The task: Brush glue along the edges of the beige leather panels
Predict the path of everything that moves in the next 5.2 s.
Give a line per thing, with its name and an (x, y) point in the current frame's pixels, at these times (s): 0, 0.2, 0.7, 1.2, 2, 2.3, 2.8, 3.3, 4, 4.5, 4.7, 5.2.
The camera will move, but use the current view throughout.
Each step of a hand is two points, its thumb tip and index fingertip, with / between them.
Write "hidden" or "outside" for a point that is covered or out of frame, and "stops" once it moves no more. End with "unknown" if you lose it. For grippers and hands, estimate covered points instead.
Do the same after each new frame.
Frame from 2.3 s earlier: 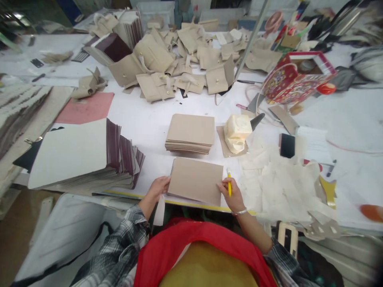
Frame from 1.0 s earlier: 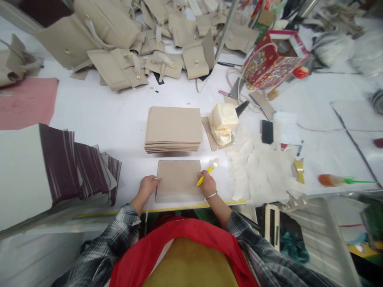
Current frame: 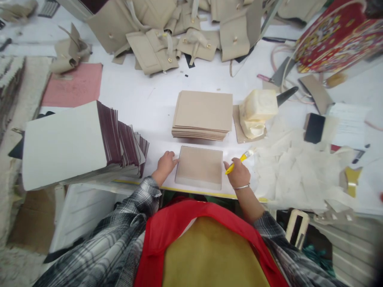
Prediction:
yellow-handled glue brush: (238, 163) (235, 162) (216, 154) (221, 168) (230, 155) (229, 155) (231, 154) (236, 155) (182, 153) (231, 176) (232, 172) (255, 169)
grey dark-edged panel: (63, 145) (63, 145) (63, 145) (63, 145) (63, 145) (63, 145) (63, 145) (63, 145) (129, 170) (200, 170) (201, 167) (204, 170)
white fabric strip: hidden hidden hidden (189, 180) (202, 152) (202, 152) (204, 153) (206, 157) (206, 157) hidden hidden hidden
left hand: (177, 160)/(174, 156) (183, 169)/(185, 163) (186, 173)/(189, 166) (207, 170)/(207, 173) (186, 151)/(184, 154) (187, 151)/(183, 154) (187, 150)/(183, 153) (103, 177)/(55, 158) (75, 225)/(46, 218) (180, 170)/(177, 173) (182, 166)/(178, 169) (184, 164)/(182, 156)
right hand: (225, 163)/(233, 160) (233, 158)/(229, 155) (213, 151)/(212, 152) (211, 168)/(214, 166) (222, 155)/(226, 153) (222, 156)/(225, 154) (221, 156)/(225, 152) (219, 157)/(227, 150) (163, 171)/(168, 160) (220, 182)/(221, 177) (220, 176)/(223, 171) (243, 164)/(247, 157)

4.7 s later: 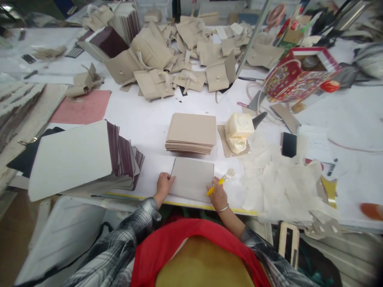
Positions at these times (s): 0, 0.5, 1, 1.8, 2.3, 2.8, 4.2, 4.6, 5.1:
yellow-handled glue brush: (220, 183) (236, 178) (184, 120) (230, 140) (212, 115) (235, 149) (220, 177) (220, 178) (226, 172)
beige leather panel: (192, 128) (192, 128) (192, 128) (192, 128) (192, 128) (190, 127) (193, 177) stops
left hand: (173, 177)/(170, 180) (175, 174)/(173, 167) (191, 146)/(193, 142) (196, 146)/(196, 138) (197, 148)/(196, 145) (185, 144)/(179, 137) (174, 176)/(174, 180) (175, 177)/(173, 181) (174, 176)/(170, 175)
right hand: (209, 187)/(212, 182) (226, 173)/(229, 167) (178, 120)/(180, 124) (227, 135)/(224, 139) (209, 110)/(209, 115) (226, 147)/(229, 146) (213, 177)/(215, 177) (214, 178)/(216, 177) (215, 174)/(222, 171)

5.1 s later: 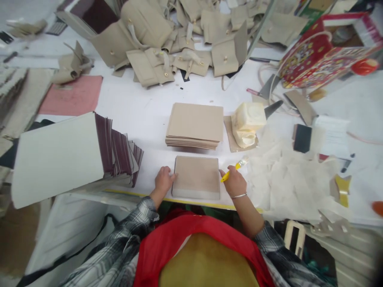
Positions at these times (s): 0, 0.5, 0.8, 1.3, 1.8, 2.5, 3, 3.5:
yellow-handled glue brush: (232, 170) (200, 161) (251, 175) (256, 165) (239, 177) (221, 161) stops
white fabric strip: hidden hidden hidden hidden (215, 178) (196, 161) stops
left hand: (176, 173)/(171, 172) (187, 183)/(190, 178) (188, 183)/(191, 178) (188, 183)/(190, 178) (214, 188)/(210, 187) (183, 161)/(180, 166) stops
right hand: (221, 172)/(227, 169) (197, 159)/(195, 158) (246, 171)/(243, 168) (251, 165)/(250, 164) (226, 175)/(234, 172) (213, 163)/(216, 160) stops

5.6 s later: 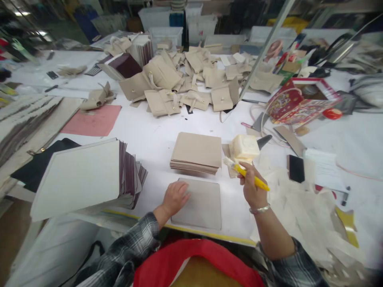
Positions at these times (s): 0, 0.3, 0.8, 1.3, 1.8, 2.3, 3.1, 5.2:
yellow-handled glue brush: (245, 173) (190, 145) (227, 134) (245, 181) (236, 193) (235, 208) (228, 199) hidden
beige leather panel: (197, 149) (197, 149) (197, 149) (197, 149) (196, 167) (201, 203) (198, 199) (199, 202)
left hand: (189, 194)/(188, 186) (207, 176)/(207, 161) (204, 168)/(207, 159) (204, 169)/(203, 165) (194, 188)/(187, 180) (177, 204)/(178, 206) (177, 202)/(175, 209) (191, 210)/(192, 204)
right hand: (242, 172)/(235, 166) (185, 143)/(186, 145) (223, 131)/(223, 136) (243, 175)/(239, 178) (224, 189)/(229, 188) (225, 206)/(229, 204) (218, 198)/(222, 197) unknown

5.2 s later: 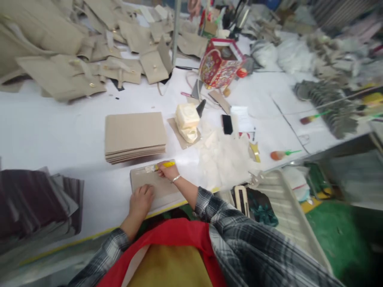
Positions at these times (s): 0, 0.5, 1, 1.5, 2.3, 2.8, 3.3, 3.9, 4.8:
yellow-handled glue brush: hidden (216, 169) (199, 175) (213, 166) (176, 160) (177, 160) (184, 157) (114, 190) (194, 158)
grey dark-edged panel: outside outside outside outside outside outside outside outside (157, 187)
white fabric strip: hidden hidden hidden (202, 175) (148, 166) (147, 166) (148, 170) (148, 170) hidden
left hand: (153, 193)/(153, 187) (155, 194)/(155, 187) (177, 183)/(175, 170) (195, 178)/(191, 179) (138, 171)/(136, 177) (139, 170)/(135, 177) (130, 180)/(126, 180) outside (162, 201)/(164, 190)

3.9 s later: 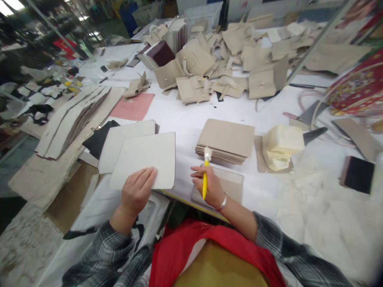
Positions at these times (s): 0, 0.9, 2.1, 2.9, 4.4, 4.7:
yellow-handled glue brush: (206, 171) (276, 186) (258, 142) (220, 124) (245, 195) (245, 196)
beige leather panel: (226, 138) (226, 138) (226, 138) (226, 138) (215, 186) (216, 186)
grey dark-edged panel: (145, 162) (216, 191) (216, 190) (216, 190) hidden hidden
left hand: (149, 185)/(159, 172) (218, 205)/(223, 197) (232, 155)/(231, 146) unknown
right hand: (192, 180)/(195, 172) (267, 180)/(266, 173) (253, 142)/(252, 140) (217, 123)/(218, 125) (237, 195)/(237, 196) (237, 198)/(236, 197)

